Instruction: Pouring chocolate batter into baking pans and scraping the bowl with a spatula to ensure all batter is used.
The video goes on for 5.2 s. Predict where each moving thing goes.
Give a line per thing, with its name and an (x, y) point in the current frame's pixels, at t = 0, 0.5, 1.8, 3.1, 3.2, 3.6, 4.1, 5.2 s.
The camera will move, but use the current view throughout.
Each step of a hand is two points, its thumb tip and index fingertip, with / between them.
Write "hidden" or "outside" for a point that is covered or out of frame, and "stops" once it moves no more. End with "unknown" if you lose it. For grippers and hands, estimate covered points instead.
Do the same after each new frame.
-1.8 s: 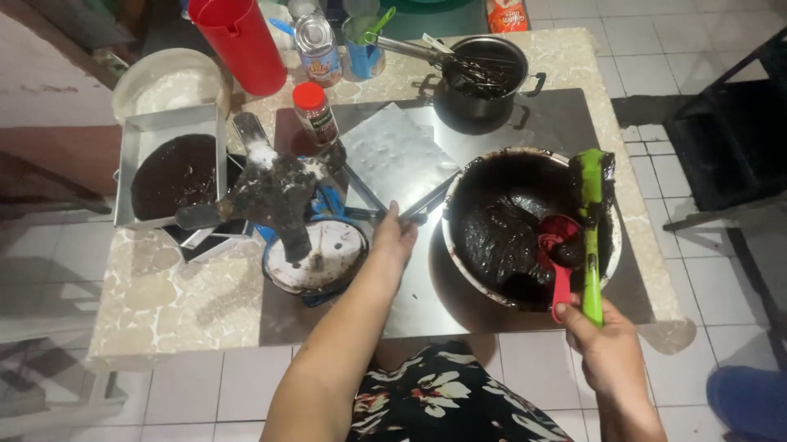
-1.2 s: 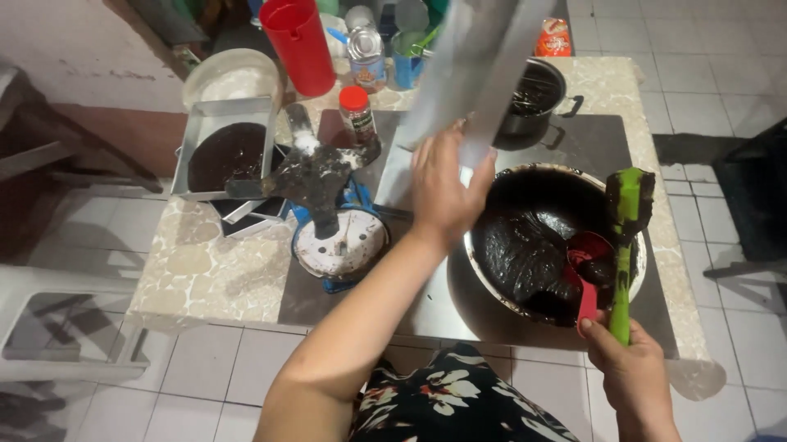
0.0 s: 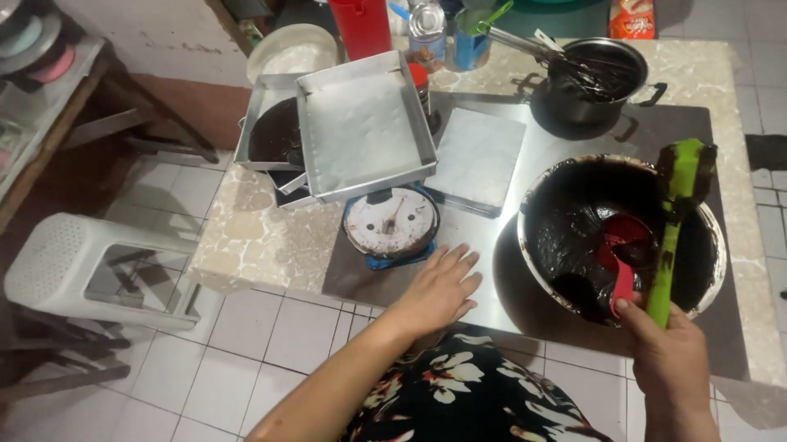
green spatula: (673, 223) (660, 228) (671, 237) (707, 180) (674, 185) (603, 232) (690, 181) (653, 202)
red measuring cup: (626, 248) (616, 251) (585, 233) (550, 212) (551, 206) (538, 206) (559, 270) (579, 165)
large metal mixing bowl of batter: (621, 241) (621, 241) (621, 241) (597, 227) (594, 229) (579, 231) (596, 233) (550, 217)
left hand: (473, 304)/(479, 278) (468, 306)/(466, 285) (555, 264)/(560, 261) (517, 224)/(516, 223) (513, 222)/(513, 223) (518, 226)/(516, 223) (534, 271)/(527, 270) (535, 166)/(537, 176)
right hand: (617, 301)/(626, 300) (610, 303)/(617, 298) (690, 296)/(680, 299) (677, 244)/(699, 266) (676, 244)/(692, 264) (671, 246)/(681, 272) (654, 227)/(682, 215) (637, 246)/(641, 249)

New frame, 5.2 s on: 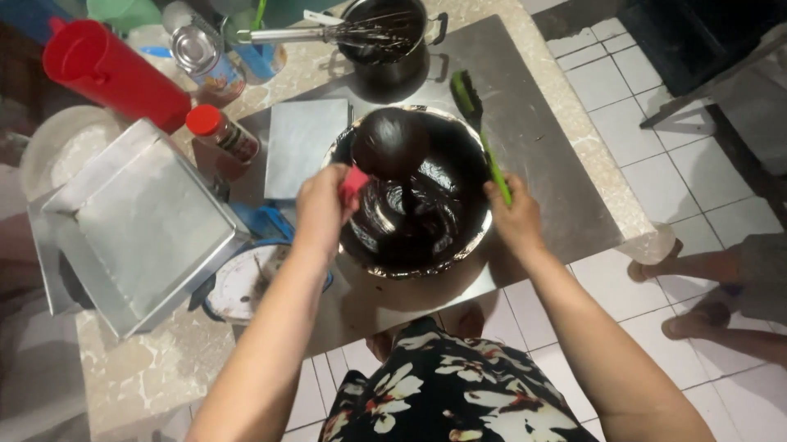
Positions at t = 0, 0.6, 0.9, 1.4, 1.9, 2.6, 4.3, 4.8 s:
green spatula: (481, 135) (427, 193) (301, 132) (72, 212) (59, 248) (70, 229) hidden outside
red measuring cup: (387, 146) (354, 103) (190, 128) (61, 249) (62, 244) (55, 236) hidden hidden
left hand: (348, 170)/(358, 175) (312, 144)/(338, 153) (189, 214)/(189, 198) (49, 303)/(48, 293) (65, 301)/(60, 289) (60, 292)/(57, 286) unknown
right hand: (488, 183)/(495, 180) (456, 224)/(445, 231) (365, 202)/(352, 203) (192, 211)/(152, 189) (139, 223)/(77, 216) (177, 212)/(103, 201) unknown

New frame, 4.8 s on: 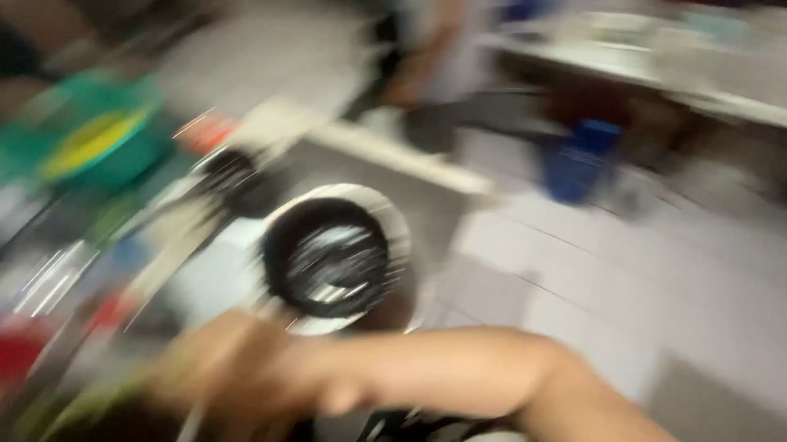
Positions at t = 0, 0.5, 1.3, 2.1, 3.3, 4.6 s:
green spatula: (80, 405) (145, 338) (179, 318) (108, 308) (201, 306) (128, 344)
red measuring cup: hidden (54, 375) outside (109, 364) (70, 349) (110, 377)
left hand: (155, 332)/(148, 318) outside (44, 440)/outside (118, 412)/(114, 421) (112, 415)/(99, 408) (124, 437)/(131, 425)
right hand: (319, 408)/(181, 411) (241, 296)/(215, 287) (255, 278)/(254, 283) (215, 276)/(197, 273) (253, 284)/(255, 303) (238, 297)/(195, 298)

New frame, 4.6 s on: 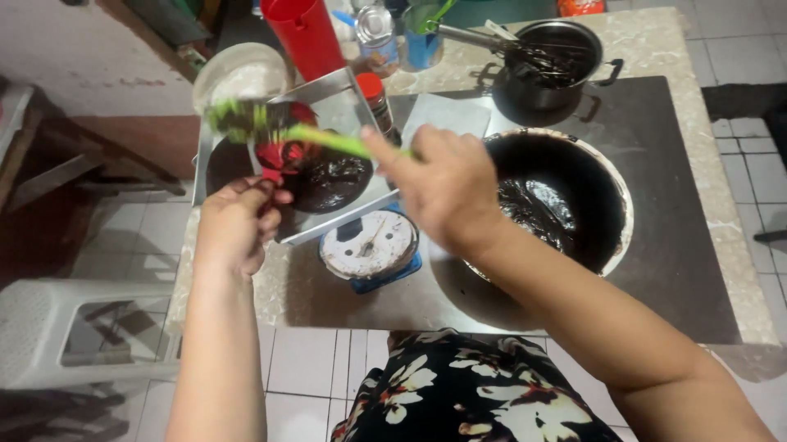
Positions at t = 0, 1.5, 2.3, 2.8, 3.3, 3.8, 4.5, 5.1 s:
green spatula: (301, 133) (609, 178) (607, 176) (668, 157) (592, 268) (461, 121) (326, 175) (323, 167)
red measuring cup: (285, 140) (528, 180) (560, 246) (543, 190) (537, 169) (363, 114) (265, 157) (281, 157)
left hand: (267, 186)/(275, 182) (523, 207)/(518, 205) (543, 242)/(536, 246) (510, 188)/(507, 196) (501, 196)/(505, 194) (340, 180)/(345, 176) (247, 207)/(246, 212) (265, 205)/(265, 206)
right hand: (390, 165)/(363, 138) (619, 223)/(624, 211) (618, 217)/(622, 204) (679, 217)/(658, 213) (606, 272)/(584, 286) (514, 198)/(496, 204) (432, 152)/(370, 160) (401, 151)/(343, 155)

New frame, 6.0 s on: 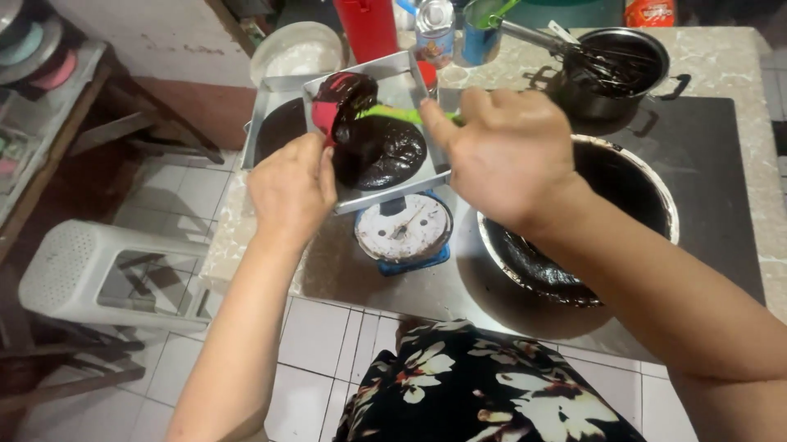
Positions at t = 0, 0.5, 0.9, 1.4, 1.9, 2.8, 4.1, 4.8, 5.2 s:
green spatula: (393, 113) (401, 127) (396, 128) (434, 65) (405, 140) hidden (435, 130) (421, 136) (419, 123)
red measuring cup: (343, 107) (340, 99) (338, 98) (338, 75) (337, 80) (345, 153) (361, 112) (308, 77) (322, 110)
left hand: (325, 153)/(319, 154) (319, 147)/(315, 147) (314, 146)/(313, 138) (315, 128)/(311, 124) (317, 134)/(311, 136) (325, 165)/(322, 163) (338, 160)/(338, 159) (298, 133)/(295, 123) (305, 158)/(309, 156)
right hand: (485, 139)/(422, 103) (477, 146)/(429, 122) (477, 146)/(446, 122) (503, 91)/(482, 81) (465, 160)/(457, 173) (511, 143)/(529, 164) (481, 159)/(473, 155) (482, 173)/(476, 161) (491, 163)/(482, 152)

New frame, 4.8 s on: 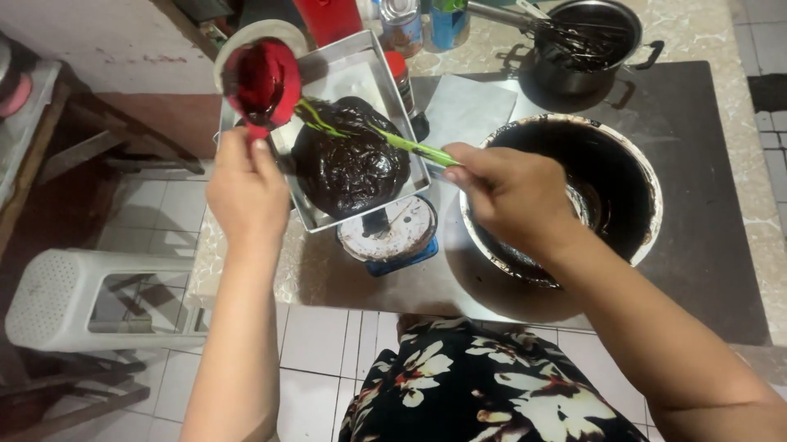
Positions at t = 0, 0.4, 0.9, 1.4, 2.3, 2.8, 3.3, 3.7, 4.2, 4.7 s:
green spatula: (384, 138) (379, 125) (409, 145) (410, 171) (402, 103) (406, 147) (377, 130) (426, 140) (580, 130) (646, 213)
red measuring cup: (262, 85) (282, 118) (287, 130) (284, 134) (316, 137) (306, 128) (311, 127) (294, 107) (498, 79) (613, 201)
left hand: (259, 145)/(254, 135) (271, 169)/(275, 166) (290, 185)/(294, 180) (286, 192)/(289, 188) (301, 185)/(308, 182) (290, 181)/(297, 175) (302, 174)/(308, 168) (291, 170)/(297, 161) (468, 139)/(476, 136) (607, 248)/(611, 234)
right hand: (451, 171)/(444, 158) (458, 160)/(448, 149) (468, 172)/(472, 176) (460, 177)/(459, 175) (455, 143)/(451, 118) (497, 155)/(456, 144) (453, 158)/(435, 154) (497, 166)/(489, 159) (635, 198)/(620, 188) (617, 278)/(618, 273)

